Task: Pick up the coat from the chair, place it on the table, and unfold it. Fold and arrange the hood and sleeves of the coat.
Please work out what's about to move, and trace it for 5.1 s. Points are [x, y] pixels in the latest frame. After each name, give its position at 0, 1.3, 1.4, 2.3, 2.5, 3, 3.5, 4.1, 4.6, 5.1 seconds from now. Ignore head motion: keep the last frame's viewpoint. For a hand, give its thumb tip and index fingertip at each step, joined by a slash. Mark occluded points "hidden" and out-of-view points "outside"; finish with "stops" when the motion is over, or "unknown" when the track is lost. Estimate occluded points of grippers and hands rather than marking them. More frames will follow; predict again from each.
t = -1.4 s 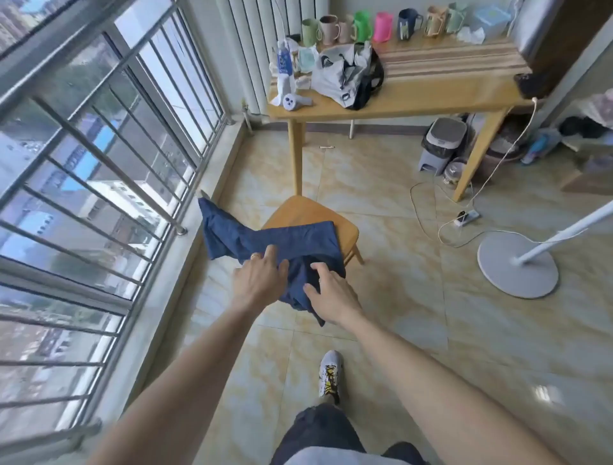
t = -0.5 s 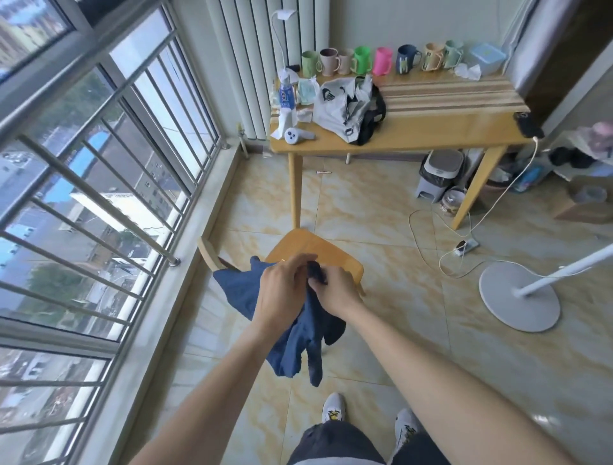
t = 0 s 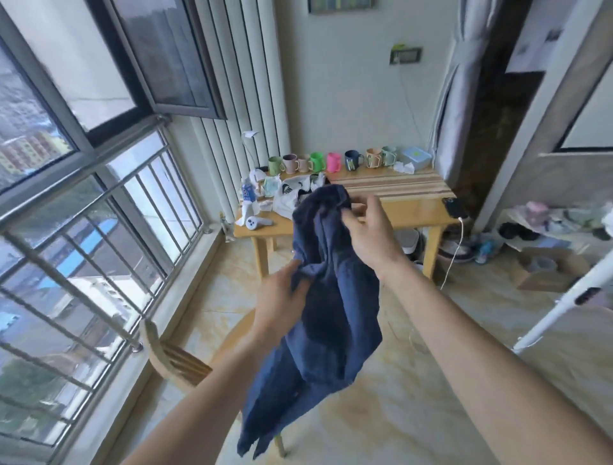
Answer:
navy blue hooded coat: [326, 316] [399, 152] [392, 147] [360, 165] [358, 173] [351, 192] [362, 199] [366, 199] [366, 186] [369, 193]
left hand: [306, 276]/[305, 278] [370, 128]/[354, 144] [361, 138]/[345, 145] [317, 149]/[318, 151] [315, 159]/[310, 157] [349, 203]/[335, 200] [350, 220]/[343, 220] [343, 197]/[348, 190] [342, 179]/[343, 184] [373, 189]/[371, 184]
right hand: [340, 208]/[342, 203] [435, 46]/[433, 53] [412, 74]/[414, 73] [377, 125]/[377, 125] [369, 139]/[374, 137] [381, 206]/[400, 202] [412, 207]/[416, 207] [382, 170]/[386, 171] [379, 187]/[379, 188] [393, 188]/[401, 186]

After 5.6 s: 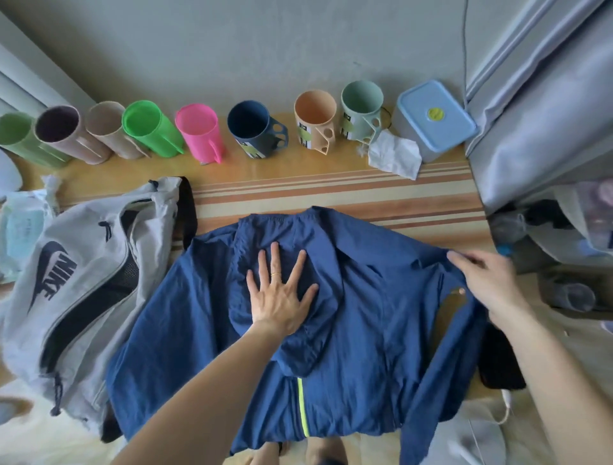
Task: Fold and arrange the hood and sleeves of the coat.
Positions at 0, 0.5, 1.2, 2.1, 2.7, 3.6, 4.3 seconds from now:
navy blue hooded coat: [306, 331] [325, 318] [316, 335] [276, 337] [280, 334] [271, 331] [270, 345]
left hand: [314, 283]/[298, 249] [340, 271]/[333, 239] [368, 298]/[360, 268] [207, 290]/[202, 297] [193, 265]/[202, 278] [176, 301]/[151, 286] [104, 332]/[112, 338]
right hand: [449, 255]/[448, 268] [459, 337]/[490, 351] [474, 401]/[482, 401] [346, 271]/[346, 279] [399, 284]/[408, 294] [296, 287]/[306, 268] [138, 440]/[160, 418]

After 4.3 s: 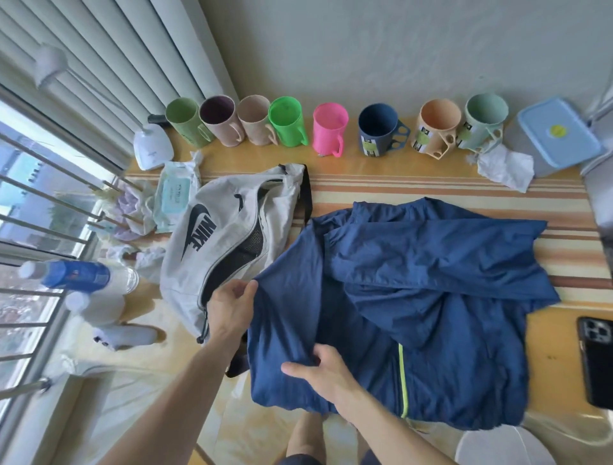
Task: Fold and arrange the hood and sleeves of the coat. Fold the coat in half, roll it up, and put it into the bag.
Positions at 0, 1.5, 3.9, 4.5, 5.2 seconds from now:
navy blue hooded coat: [393, 316] [415, 300] [417, 298] [436, 276] [447, 273]
left hand: [252, 280]/[255, 288] [348, 254]/[356, 235] [321, 283]/[299, 251] [327, 302]/[306, 283] [391, 279]/[378, 277]
right hand: [283, 371]/[290, 361] [529, 245]/[537, 226] [526, 308]/[540, 277] [524, 238]/[541, 224] [408, 296]/[407, 272]

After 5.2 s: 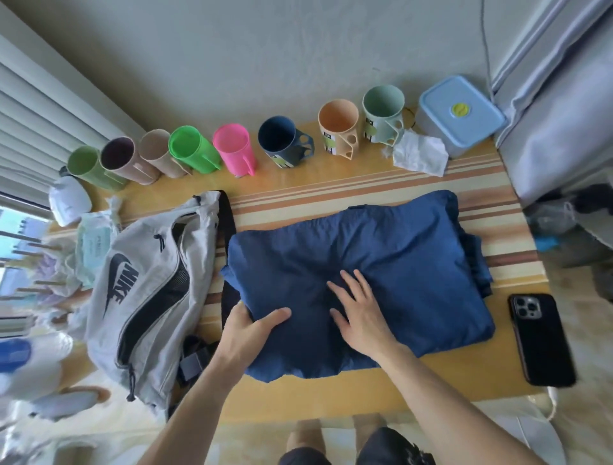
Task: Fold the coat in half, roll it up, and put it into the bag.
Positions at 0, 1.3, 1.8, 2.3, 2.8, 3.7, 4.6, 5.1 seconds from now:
navy blue hooded coat: [359, 283] [416, 268] [369, 316] [362, 281] [374, 274] [429, 281] [190, 290] [158, 293]
gray Nike waist bag: [153, 297] [153, 297] [153, 297] [153, 297] [153, 297] [153, 297] [153, 297] [142, 305]
left hand: [290, 307]/[280, 305] [383, 334]/[395, 319] [311, 323]/[320, 327] [314, 266]/[301, 276] [325, 263]/[316, 271] [426, 302]/[417, 266] [157, 283]/[157, 278] [92, 327]/[87, 275]
right hand: [332, 311]/[332, 284] [428, 323]/[416, 295] [383, 301]/[372, 310] [404, 265]/[415, 269] [354, 283]/[351, 274] [432, 285]/[436, 258] [191, 282]/[208, 252] [154, 285]/[179, 257]

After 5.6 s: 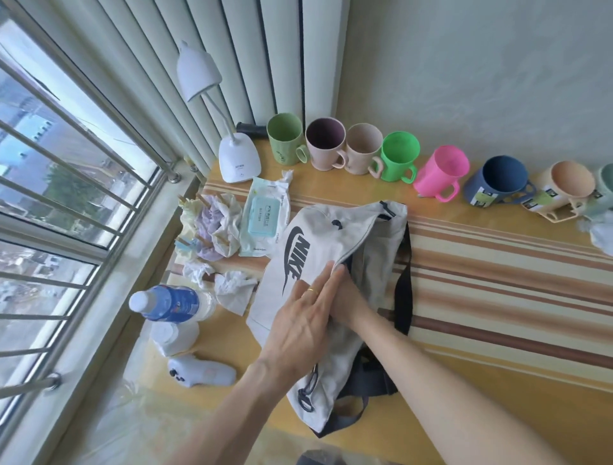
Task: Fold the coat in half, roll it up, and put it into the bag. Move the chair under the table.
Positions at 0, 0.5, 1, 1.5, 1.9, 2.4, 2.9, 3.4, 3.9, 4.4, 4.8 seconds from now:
left hand: [308, 313]/[334, 263] [359, 334]/[349, 306] [316, 410]/[312, 373] outside outside unknown
right hand: [325, 289]/[327, 266] [355, 296]/[348, 282] [343, 408]/[344, 360] outside outside unknown

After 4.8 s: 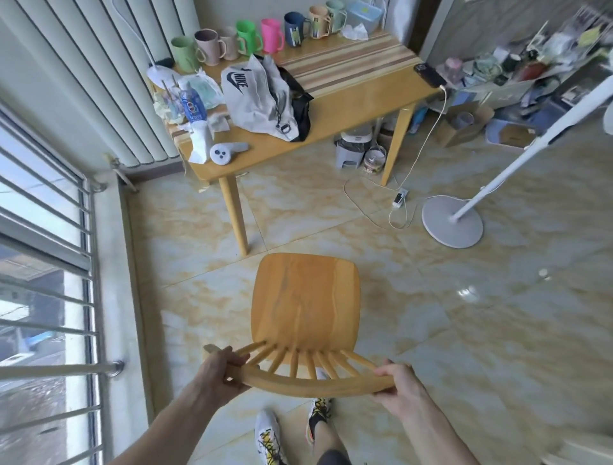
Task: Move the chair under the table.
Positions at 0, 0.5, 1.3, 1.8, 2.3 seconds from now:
wooden spindle-back chair: [304, 331] [309, 285] [318, 200] [324, 183] [323, 187]
left hand: [244, 369]/[239, 349] [258, 254]/[255, 251] [283, 131]/[278, 134] [309, 126]/[305, 133] [308, 130]/[306, 136]
right hand: [371, 381]/[377, 361] [377, 262]/[376, 257] [374, 120]/[376, 117] [376, 104]/[378, 99] [369, 102]/[368, 102]

